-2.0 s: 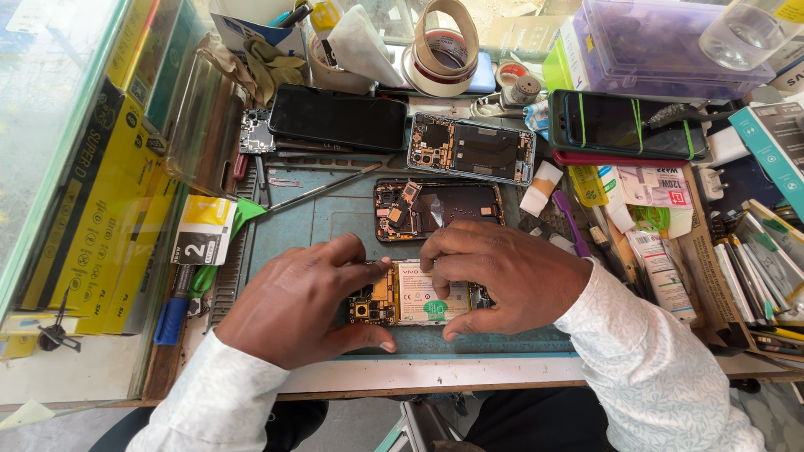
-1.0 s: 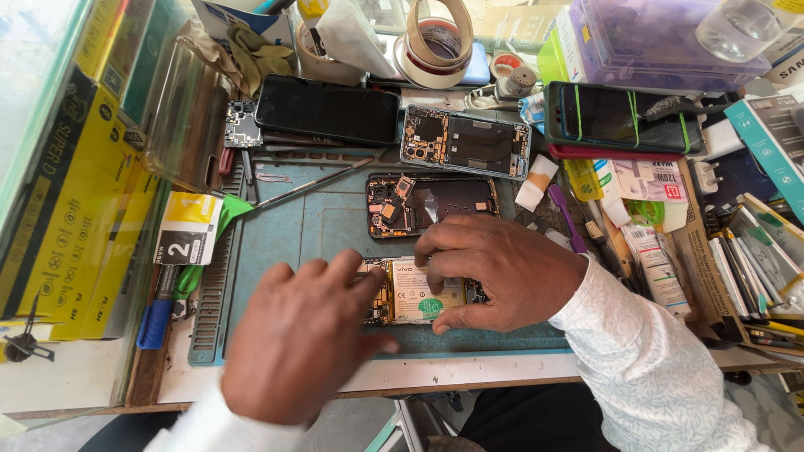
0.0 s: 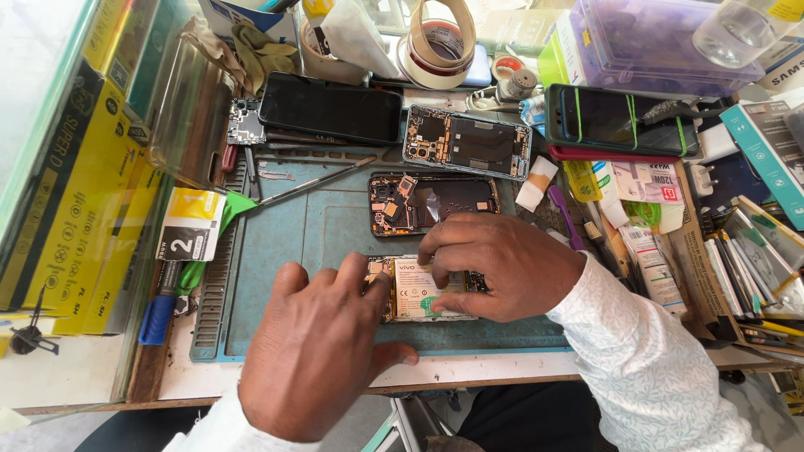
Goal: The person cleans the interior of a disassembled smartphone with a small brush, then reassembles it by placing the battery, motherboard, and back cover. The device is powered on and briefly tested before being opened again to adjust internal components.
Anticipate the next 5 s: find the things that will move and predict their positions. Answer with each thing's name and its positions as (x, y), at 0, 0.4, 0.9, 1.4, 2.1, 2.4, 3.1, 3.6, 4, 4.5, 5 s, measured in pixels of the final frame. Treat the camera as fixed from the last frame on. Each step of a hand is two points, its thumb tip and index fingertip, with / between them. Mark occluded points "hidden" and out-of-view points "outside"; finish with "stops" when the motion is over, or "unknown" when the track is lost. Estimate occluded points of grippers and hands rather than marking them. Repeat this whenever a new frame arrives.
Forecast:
small black flex cable with sensor: (400, 196) (400, 196) (400, 196) (405, 189) (428, 225) (455, 252) (469, 274) stops
left hand: (407, 362)/(372, 301) (383, 310)/(376, 256) (402, 227)/(380, 212) (408, 206)/(387, 194) (411, 234)/(416, 242) (432, 276)/(426, 258) (451, 325)/(451, 291) (452, 327)/(452, 291) (461, 331)/(462, 290) (464, 332)/(483, 313) (462, 332)/(478, 315)
right hand: (437, 310)/(450, 284) (481, 203)/(497, 199) (497, 179)/(516, 176) (483, 188)/(506, 186) (467, 218)/(463, 200) (484, 243)/(477, 228) (488, 271)/(477, 260) (486, 274)/(478, 263) (486, 278)/(479, 260) (482, 284)/(479, 259) (490, 260)/(486, 254)

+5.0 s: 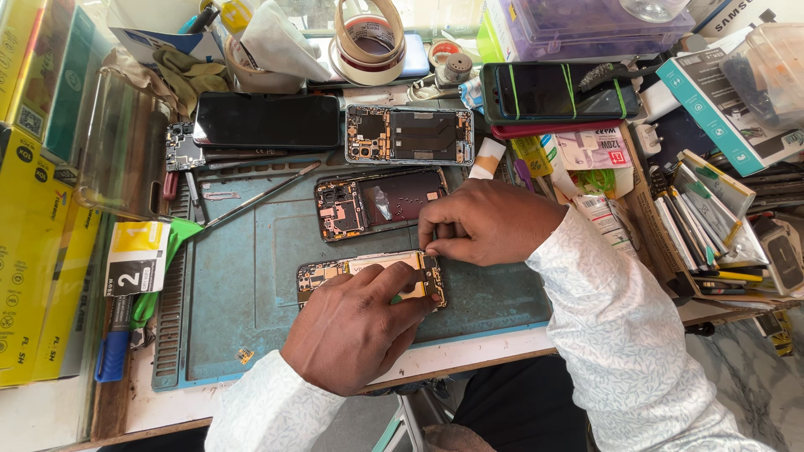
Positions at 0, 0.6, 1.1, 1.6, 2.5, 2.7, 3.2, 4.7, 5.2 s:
left hand: (413, 328)/(427, 308) (412, 326)/(424, 309) (420, 327)/(428, 303) (429, 338)/(427, 299) (336, 257)/(309, 212) (334, 250)/(307, 204) stops
right hand: (435, 252)/(432, 247) (435, 251)/(435, 244) (436, 247)/(433, 244) (432, 235)/(433, 232) (390, 201)/(405, 194) (372, 210)/(397, 200) (369, 201)/(385, 201) (371, 214)/(385, 213) (383, 204)/(399, 202)

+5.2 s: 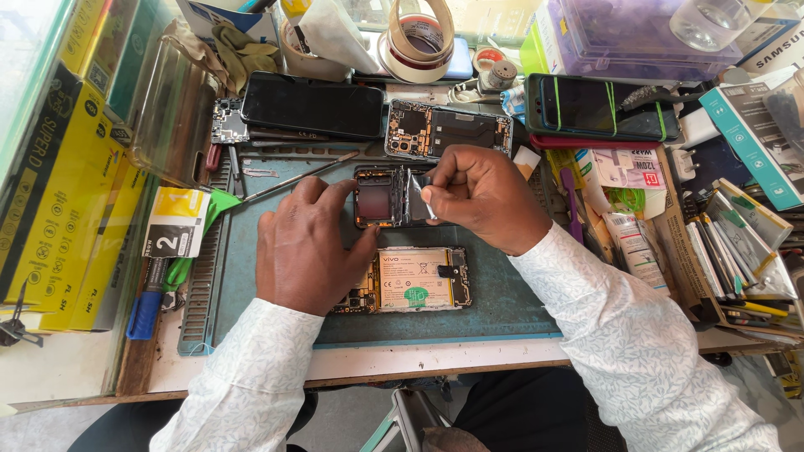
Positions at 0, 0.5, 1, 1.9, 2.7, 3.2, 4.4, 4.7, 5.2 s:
black motherboard cover with graphite flap: (407, 197) (401, 204) (383, 220) (337, 275) (339, 278) (342, 278) (356, 281) stops
left hand: (371, 235)/(350, 186) (379, 231)/(368, 193) (361, 225)/(353, 223) (302, 268)/(309, 259) (313, 284)/(309, 271) (320, 287)/(314, 264) (346, 275)/(330, 271) (346, 279)/(331, 271) (353, 296)/(337, 263)
right hand: (425, 195)/(441, 195) (443, 198)/(450, 193) (418, 226)/(415, 196) (378, 284)/(359, 281) (385, 291)/(356, 288) (379, 312)/(364, 297) (403, 285)/(389, 277) (405, 284)/(391, 276) (447, 202)/(450, 193)

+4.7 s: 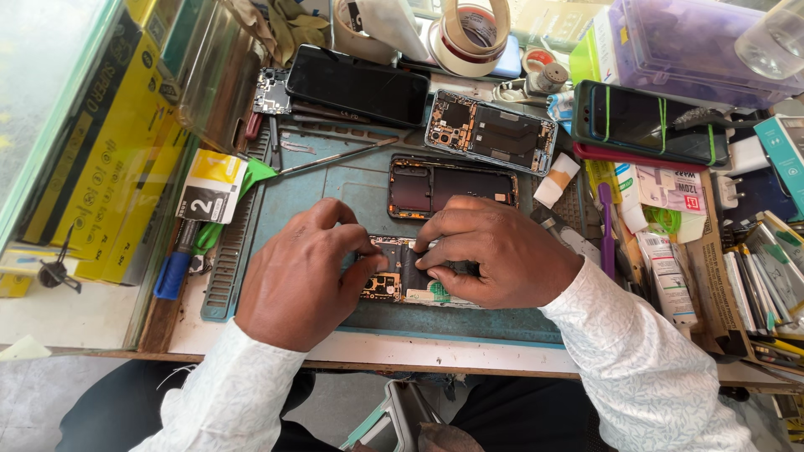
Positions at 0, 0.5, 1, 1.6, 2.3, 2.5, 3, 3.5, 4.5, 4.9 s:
left hand: (381, 265)/(367, 255) (387, 283)/(374, 248) (379, 291)/(372, 248) (385, 289)/(396, 245) (369, 295)/(420, 250) (387, 292)/(414, 250) (392, 274)/(387, 226) (395, 230)/(387, 195) (382, 235)/(390, 193) (368, 227)/(363, 160)
right hand: (439, 278)/(427, 268) (493, 201)/(496, 191) (499, 201)/(501, 192) (480, 270)/(487, 253) (475, 275)/(472, 261) (475, 260)/(474, 252) (517, 196)/(520, 190) (534, 209)/(531, 198) (529, 179)/(535, 163) (534, 188)/(528, 148)

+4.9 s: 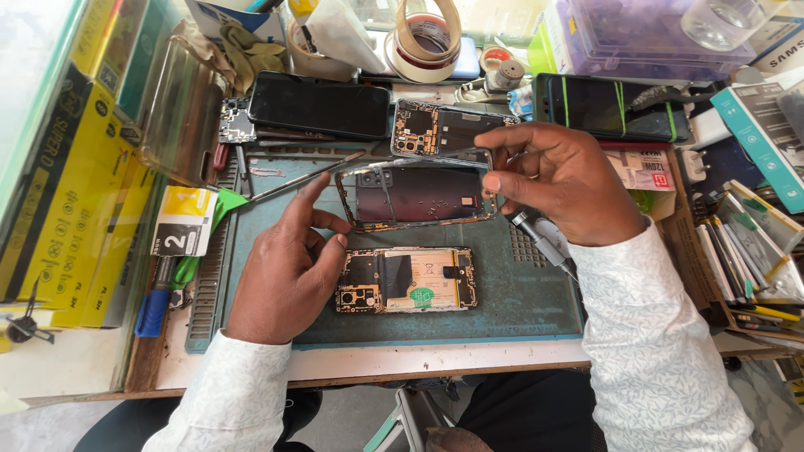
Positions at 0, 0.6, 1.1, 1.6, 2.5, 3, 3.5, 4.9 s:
black hollow phone mid-frame: (417, 190) (401, 238) (398, 230) (394, 235) (401, 277) stops
left hand: (336, 243)/(324, 178) (318, 229)/(324, 230) (324, 247)/(323, 232) (325, 263)/(322, 237) (340, 315)/(318, 276) (317, 289)/(315, 241) (315, 285)/(320, 236) (330, 334)/(334, 236)
right hand: (491, 186)/(480, 147) (481, 265)/(457, 243) (473, 269)/(466, 250) (472, 278)/(466, 255) (473, 321)/(434, 265) (477, 321)/(457, 268) (473, 332)/(453, 270) (471, 332)/(437, 239)

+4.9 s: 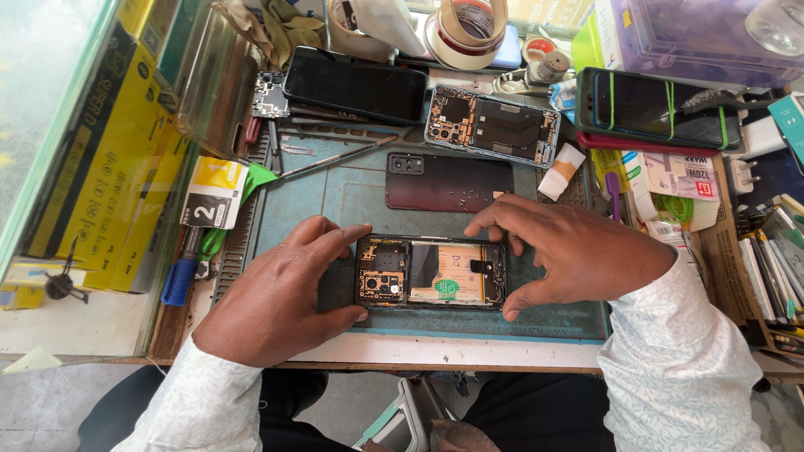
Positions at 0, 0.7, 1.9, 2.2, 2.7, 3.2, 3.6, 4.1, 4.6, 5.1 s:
left hand: (359, 318)/(370, 220) (369, 318)/(375, 220) (383, 311)/(375, 217) (379, 310)/(374, 219) (390, 307)/(381, 222) (393, 304)/(378, 224) (390, 306)/(379, 225) (388, 309)/(375, 227) (384, 308)/(368, 234) (382, 312)/(364, 228)
right hand: (502, 330)/(472, 232) (505, 326)/(469, 232) (509, 316)/(468, 230) (497, 323)/(471, 231) (487, 316)/(468, 231) (485, 321)/(467, 231) (454, 309)/(455, 230) (452, 309)/(452, 226) (424, 312)/(423, 218) (400, 299)/(411, 229)

